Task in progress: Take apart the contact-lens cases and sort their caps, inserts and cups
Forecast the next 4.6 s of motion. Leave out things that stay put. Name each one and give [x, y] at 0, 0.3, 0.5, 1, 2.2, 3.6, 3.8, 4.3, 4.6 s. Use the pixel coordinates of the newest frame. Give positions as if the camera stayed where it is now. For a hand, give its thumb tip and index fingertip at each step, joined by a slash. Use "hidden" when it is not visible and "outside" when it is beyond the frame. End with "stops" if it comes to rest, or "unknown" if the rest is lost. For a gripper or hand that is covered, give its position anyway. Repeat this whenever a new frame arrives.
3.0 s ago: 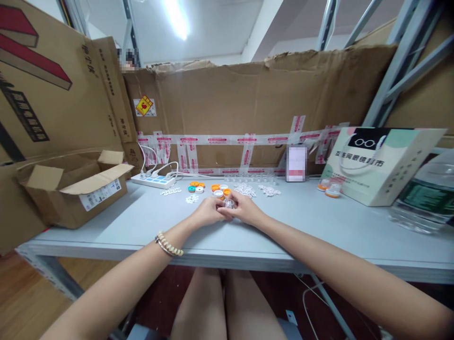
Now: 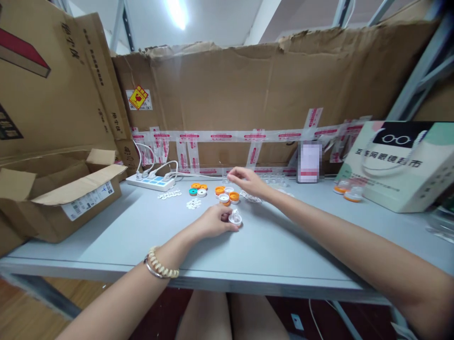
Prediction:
white lens holder insert: [235, 215] [235, 214] [238, 215] [240, 211] [239, 195] stops
left hand: [240, 230]/[233, 226] [241, 231]/[243, 223] [245, 232]/[244, 221] [245, 226]/[240, 221] [240, 200]/[244, 197] [238, 202]/[239, 199] [238, 203]/[238, 198] [233, 198]/[241, 192] [234, 200]/[243, 196]
right hand: [228, 178]/[227, 180] [237, 223]/[234, 217] [237, 221]/[238, 218] [238, 216]/[238, 216] [238, 197]/[247, 193] unknown

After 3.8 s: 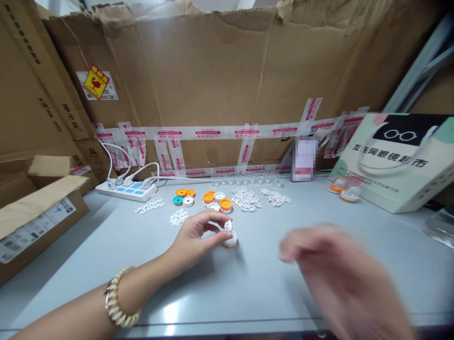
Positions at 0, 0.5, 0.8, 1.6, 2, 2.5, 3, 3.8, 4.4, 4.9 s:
white lens holder insert: [228, 226] [230, 225] [232, 225] [230, 219] [223, 215] [228, 215] [232, 203] [229, 215] stops
white lens basket cover: hidden [230, 225] [232, 225] [233, 219] [249, 195] hidden hidden hidden hidden hidden
left hand: [232, 234]/[232, 225] [225, 227]/[236, 220] [227, 229]/[238, 223] [227, 225]/[233, 217] [225, 217]/[230, 213] [226, 218]/[224, 218] [226, 210]/[234, 205] [227, 216]/[230, 219] stops
right hand: [280, 239]/[267, 246] [229, 222]/[218, 222] [230, 224]/[219, 226] [233, 217]/[231, 217] [253, 194]/[250, 195] [237, 201]/[234, 205] [231, 204]/[231, 204] [229, 214]/[231, 215] [231, 218]/[233, 220] [231, 217]/[233, 219]

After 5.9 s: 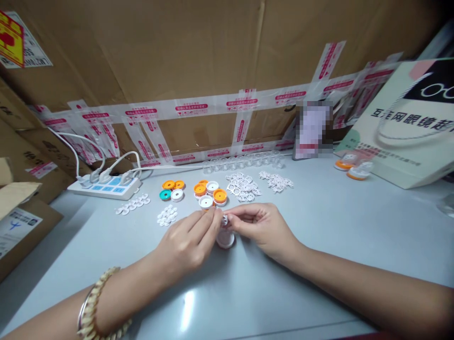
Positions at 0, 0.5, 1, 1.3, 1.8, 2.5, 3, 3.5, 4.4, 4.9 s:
white lens holder insert: [225, 220] [226, 221] [223, 219] [217, 213] [220, 217] [278, 172] hidden hidden hidden hidden
white lens basket cover: [226, 220] [227, 222] [224, 217] [242, 180] hidden hidden hidden hidden hidden hidden
left hand: [216, 228]/[225, 217] [219, 228]/[230, 216] [221, 225]/[225, 215] [216, 220]/[221, 209] [218, 224]/[225, 210] [213, 225]/[222, 213] [226, 255]/[222, 239] [223, 253]/[222, 239] [221, 256]/[223, 240] [219, 256]/[226, 240]
right hand: [224, 222]/[218, 217] [224, 217]/[221, 215] [224, 220]/[229, 218] [243, 183]/[240, 185] [214, 221]/[219, 220] [276, 172]/[280, 175] [238, 221]/[241, 207] [226, 255]/[224, 237] [199, 184]/[195, 180] [203, 177]/[200, 177]

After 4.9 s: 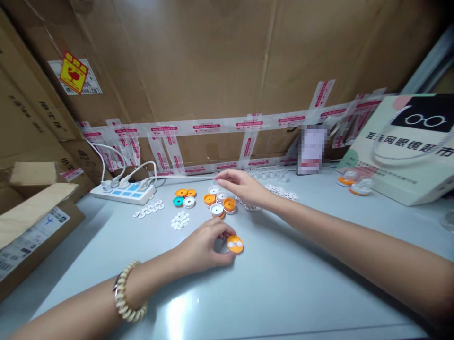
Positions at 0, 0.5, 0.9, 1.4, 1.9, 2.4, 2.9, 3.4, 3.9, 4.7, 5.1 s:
small white cap plug: [231, 245] [236, 243] [220, 233] [203, 223] [189, 215] [192, 217] [195, 219] stops
small white cap plug: [238, 244] [241, 245] [239, 245] [239, 245] [238, 245] hidden hidden hidden hidden hidden [187, 217]
left hand: [232, 255]/[238, 241] [236, 246]/[236, 244] [227, 247]/[227, 252] [226, 244]/[225, 250] [183, 213]/[186, 217] [233, 237]/[233, 241] [237, 242]/[232, 246] [236, 244]/[231, 247] [238, 244]/[231, 246] [219, 229]/[222, 233] [183, 210]/[182, 215]
right hand: [218, 184]/[215, 184] [235, 261]/[234, 242] [234, 255]/[235, 244] [234, 254]/[236, 245] [234, 256]/[232, 243] [234, 253]/[232, 245] [235, 252]/[238, 248] [234, 253]/[235, 248] [233, 255]/[232, 247] [233, 255]/[229, 243] [237, 252]/[229, 240]

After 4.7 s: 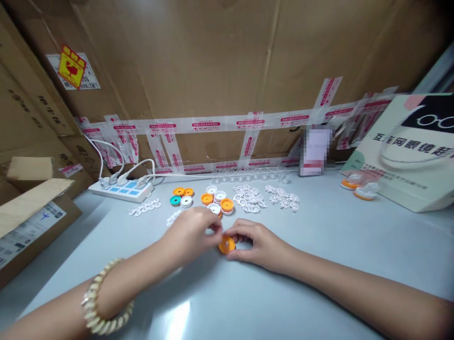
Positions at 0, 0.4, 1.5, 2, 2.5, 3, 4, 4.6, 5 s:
orange and white lens case cap: [227, 245] [228, 244] [227, 241] [171, 199] stops
white plastic ring: hidden hidden hidden [228, 247] [228, 247] hidden hidden [127, 215] [128, 216]
clear lens case with orange cap: [367, 191] [367, 191] [367, 191] [367, 191] [367, 191] [367, 189] [309, 214] [248, 235] [245, 231]
left hand: [213, 231]/[216, 235] [178, 209]/[177, 214] [224, 247]/[226, 236] [172, 203]/[169, 197] [198, 205]/[198, 201] [227, 247]/[239, 252] [184, 194]/[193, 199] [123, 216]/[129, 215] [125, 215]/[130, 214]
right hand: [227, 258]/[223, 245] [231, 255]/[223, 242] [234, 265]/[231, 231] [233, 265]/[231, 232] [234, 257]/[232, 234] [350, 174]/[366, 176] [308, 213]/[308, 211] [247, 245]/[245, 237] [244, 241]/[243, 232]

